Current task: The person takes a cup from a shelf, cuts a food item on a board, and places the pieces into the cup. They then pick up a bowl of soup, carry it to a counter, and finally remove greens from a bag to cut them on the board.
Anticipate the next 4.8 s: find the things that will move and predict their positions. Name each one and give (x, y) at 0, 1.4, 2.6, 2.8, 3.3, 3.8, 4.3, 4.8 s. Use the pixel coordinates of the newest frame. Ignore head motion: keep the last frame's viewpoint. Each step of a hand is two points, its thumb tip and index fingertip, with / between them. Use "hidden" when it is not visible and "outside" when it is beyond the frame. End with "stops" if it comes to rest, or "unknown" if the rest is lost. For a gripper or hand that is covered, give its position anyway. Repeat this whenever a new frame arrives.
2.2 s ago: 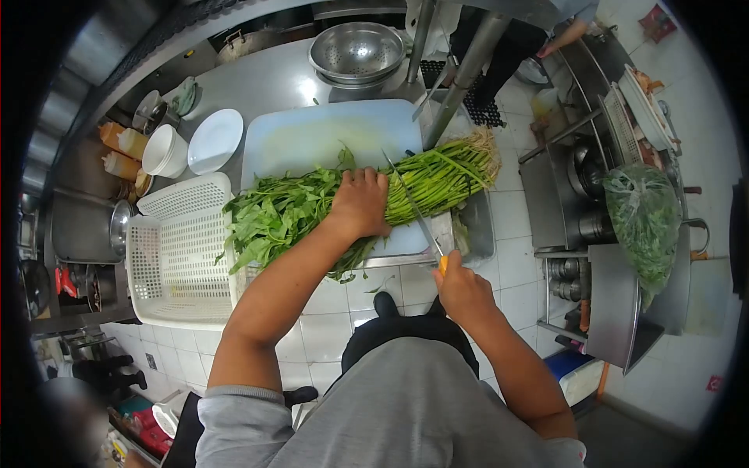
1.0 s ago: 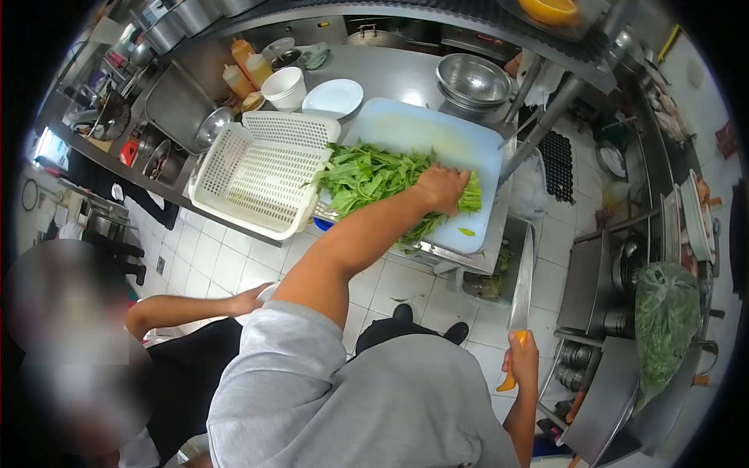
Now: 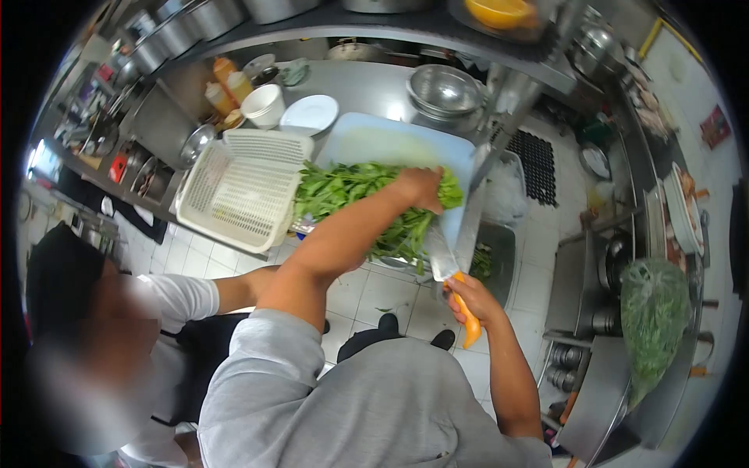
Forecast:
orange-handled chef's knife: (448, 275) (442, 269) (495, 312) (485, 296) (549, 343) (627, 348) (656, 419) (651, 409)
bunch of water spinach: (374, 201) (247, 197) (257, 189) stops
left hand: (438, 208)/(434, 168) (300, 155)/(284, 144) (449, 224)/(451, 203) (473, 216)/(476, 199) (481, 274)/(474, 254) (585, 254)/(587, 247) (694, 350)/(699, 342) (686, 335)/(687, 332)
right hand: (450, 277)/(447, 287) (445, 295)/(450, 299) (493, 334)/(494, 335) (490, 315)/(488, 318) (550, 361)/(545, 361) (612, 378)/(612, 375) (644, 421)/(642, 422) (643, 410)/(641, 411)

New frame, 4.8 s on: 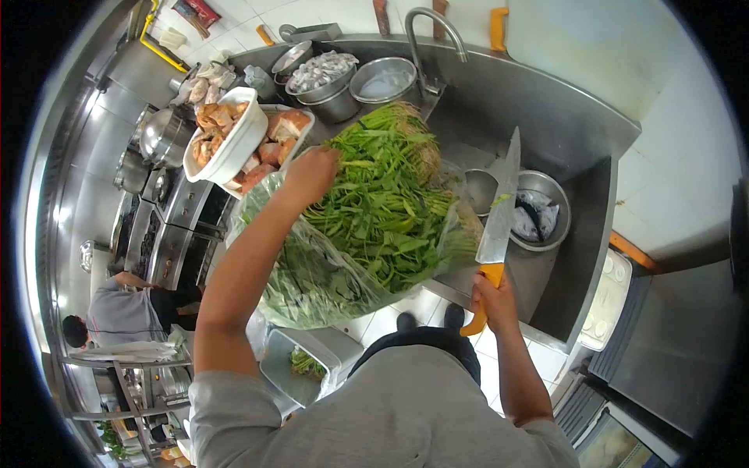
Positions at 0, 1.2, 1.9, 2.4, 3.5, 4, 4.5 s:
orange-handled chef's knife: (497, 232) (441, 220) (429, 215) (414, 233) hidden hidden hidden
bunch of water spinach: (369, 158) (360, 146) (322, 110) (390, 163) hidden hidden hidden
left hand: (338, 162)/(339, 150) (359, 133)/(348, 110) (331, 104)/(326, 63) (402, 169)/(415, 111) unknown
right hand: (475, 275)/(478, 273) (422, 265)/(425, 263) (419, 261)/(419, 255) (415, 257)/(411, 247) unknown

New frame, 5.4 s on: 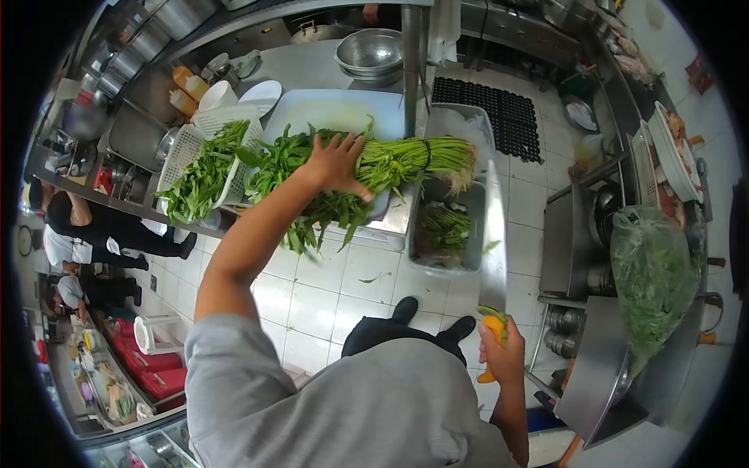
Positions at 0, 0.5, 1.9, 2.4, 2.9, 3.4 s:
orange-handled chef's knife: (493, 275) (400, 227) (379, 169) (417, 212) (404, 248) (394, 239)
bunch of water spinach: (345, 173) (339, 176) (312, 173) (236, 141) (148, 141) (212, 174)
left hand: (367, 198)/(362, 133) (349, 194)/(344, 141) (347, 179)/(344, 150) (259, 119)/(249, 87) (170, 114)/(160, 98) (215, 140)/(208, 145)
right hand: (483, 325)/(487, 323) (406, 261)/(422, 253) (383, 198)/(400, 188) (413, 236)/(422, 241) (402, 282)/(410, 284) (389, 271)/(402, 273)

